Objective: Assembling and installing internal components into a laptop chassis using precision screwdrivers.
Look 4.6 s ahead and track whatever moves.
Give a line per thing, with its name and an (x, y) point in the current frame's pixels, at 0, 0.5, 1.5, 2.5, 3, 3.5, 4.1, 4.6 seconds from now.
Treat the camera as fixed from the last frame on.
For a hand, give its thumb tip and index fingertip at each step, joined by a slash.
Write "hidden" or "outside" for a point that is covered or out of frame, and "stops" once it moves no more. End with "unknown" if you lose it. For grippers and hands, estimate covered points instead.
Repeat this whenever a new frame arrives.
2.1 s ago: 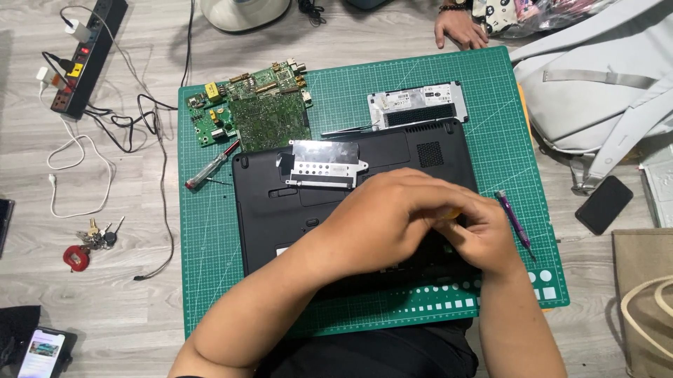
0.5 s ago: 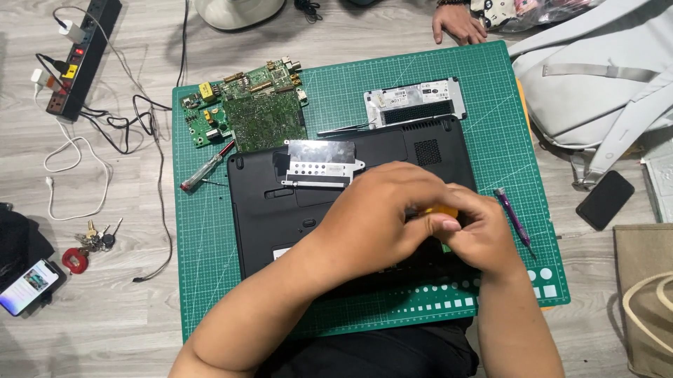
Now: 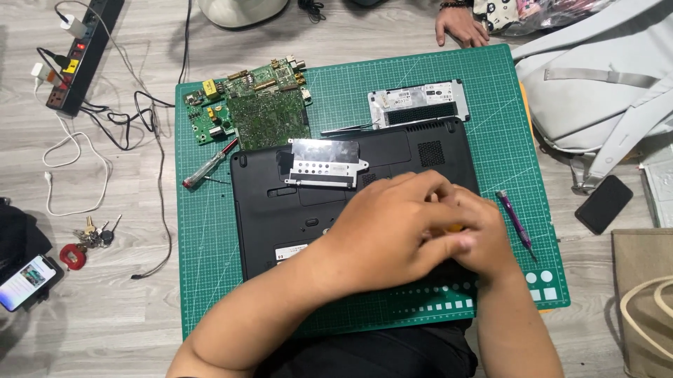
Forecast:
yellow-handled screwdriver: (452, 227) (438, 215) hidden hidden hidden (472, 245) hidden hidden
left hand: (458, 238)/(468, 222) (440, 226)/(468, 214) (435, 226)/(459, 214) (447, 236)/(472, 221) (437, 241)/(471, 230) (431, 248)/(483, 254) (445, 227)/(463, 209) (447, 231)/(437, 219)
right hand: (423, 237)/(426, 221) (431, 229)/(428, 205) (431, 228)/(427, 206) (431, 225)/(436, 205) (427, 234)/(431, 216) (441, 240)/(445, 224) (447, 215)/(454, 205) (450, 213)/(457, 193)

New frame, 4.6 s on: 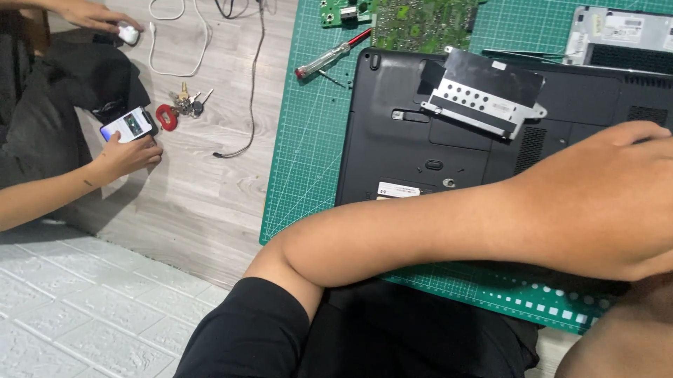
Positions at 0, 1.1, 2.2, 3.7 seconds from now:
right hand: (624, 199)/(654, 178) (608, 265)/(626, 247) (598, 261)/(659, 203) (522, 256)/(545, 233)

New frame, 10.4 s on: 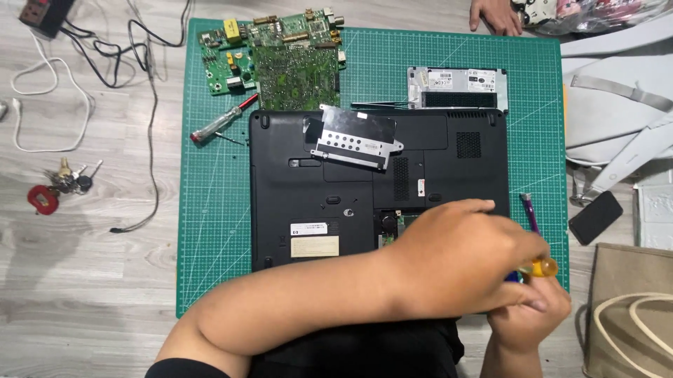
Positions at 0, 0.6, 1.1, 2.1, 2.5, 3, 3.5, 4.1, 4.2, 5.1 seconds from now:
yellow-handled screwdriver: (538, 269) (512, 285) (239, 85) (312, 135) (485, 241) (488, 251) (493, 288) (508, 286) (507, 286) (439, 250)
hard drive in metal caddy: (355, 138) (355, 138) (353, 144) (481, 258) (539, 303) (532, 313) (534, 306) (546, 330) (540, 321) (485, 262)
left hand: (527, 300)/(535, 259) (497, 297)/(520, 290) (182, 9)/outside (317, 53)/(355, 75) (515, 300)/(505, 250) (507, 302)/(507, 275) (507, 328)/(518, 313) outside/(518, 306) outside/(524, 304) (448, 318)/(447, 259)
right hand: (480, 279)/(488, 267) (481, 290)/(490, 272) (389, 178)/(395, 129) (484, 252)/(497, 254) (517, 294)/(526, 306) (499, 308)/(619, 309) (522, 320)/(564, 281) (546, 351)/(562, 356) (529, 341)/(554, 346) (477, 298)/(518, 262)

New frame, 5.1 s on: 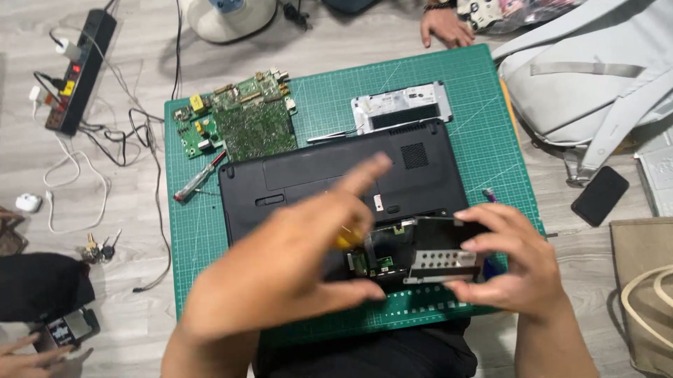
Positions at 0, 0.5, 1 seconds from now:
yellow-handled screwdriver: (348, 237) (241, 195) (263, 201)
hard drive in metal caddy: (445, 251) (405, 243) (400, 243)
left hand: (372, 294)/(348, 242) (307, 242)/(261, 201) (307, 254)/(293, 145)
right hand: (446, 287)/(467, 245) (421, 273)/(414, 236) (413, 272)/(409, 234)

